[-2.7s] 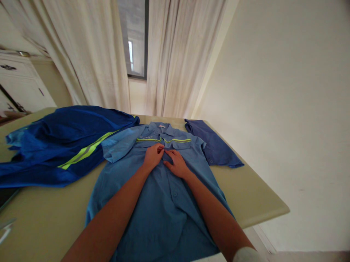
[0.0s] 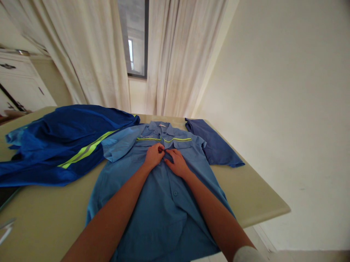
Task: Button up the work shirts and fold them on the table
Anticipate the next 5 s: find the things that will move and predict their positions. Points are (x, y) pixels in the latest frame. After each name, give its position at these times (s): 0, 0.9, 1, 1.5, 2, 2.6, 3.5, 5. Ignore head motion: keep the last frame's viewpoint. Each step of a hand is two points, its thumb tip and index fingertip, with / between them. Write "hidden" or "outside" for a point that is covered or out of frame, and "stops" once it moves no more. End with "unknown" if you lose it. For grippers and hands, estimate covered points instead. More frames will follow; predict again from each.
left hand: (162, 153)/(164, 150) (163, 151)/(165, 150) (163, 152)/(165, 150) (162, 152)/(165, 151) (158, 150)/(163, 145) (162, 154)/(161, 146) (169, 163)/(170, 160) (167, 157)/(168, 155)
right hand: (165, 159)/(164, 151) (166, 160)/(164, 152) (165, 160)/(164, 152) (165, 160)/(164, 153) (166, 158)/(165, 152) (169, 149)/(169, 147) (171, 163)/(171, 162) (170, 158)/(170, 159)

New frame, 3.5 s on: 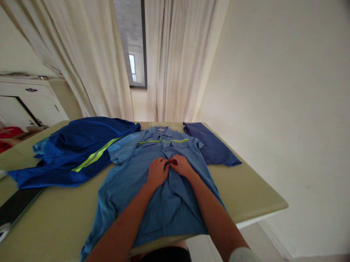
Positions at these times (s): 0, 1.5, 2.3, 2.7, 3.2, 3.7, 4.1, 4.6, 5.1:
left hand: (168, 165)/(169, 162) (166, 159)/(166, 158) (166, 159)/(166, 159) (167, 159)/(166, 158) (167, 161)/(166, 158) (166, 158)/(166, 157) (166, 159)/(169, 158) (166, 157)/(166, 155) (165, 158)/(166, 160)

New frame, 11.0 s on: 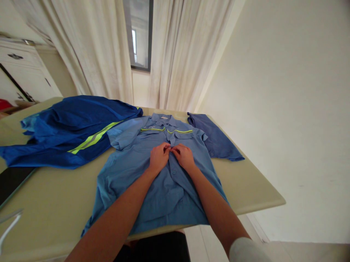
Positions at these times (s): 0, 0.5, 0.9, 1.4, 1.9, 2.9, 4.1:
right hand: (172, 149)/(171, 151) (172, 151)/(173, 152) (171, 150)/(171, 152) (172, 148)/(172, 150) (172, 148)/(173, 149) (171, 150)/(172, 152) (174, 168)/(176, 165)

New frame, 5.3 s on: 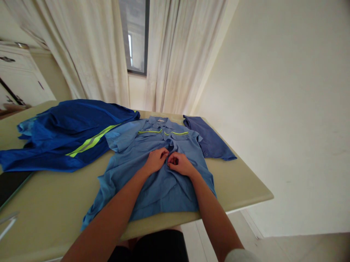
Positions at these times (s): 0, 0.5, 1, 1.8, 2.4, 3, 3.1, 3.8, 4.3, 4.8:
light blue short-sleeved work shirt: (159, 164) (160, 165) (160, 165) (160, 165) (160, 167) (158, 172) (157, 177) stops
left hand: (167, 154)/(170, 155) (169, 152)/(168, 152) (168, 153)/(168, 152) (169, 154)/(171, 147) (176, 181)/(180, 180) (141, 204)/(142, 182) (140, 214)/(142, 189) (161, 154)/(160, 153) (164, 152)/(166, 152) (164, 151)/(166, 151)
right hand: (169, 165)/(168, 163) (169, 161)/(169, 158) (168, 161)/(169, 162) (170, 163)/(173, 156) (194, 164)/(189, 161) (174, 207)/(166, 193) (177, 210)/(168, 202) (172, 152)/(170, 147) (172, 152)/(168, 149) (172, 147)/(171, 145)

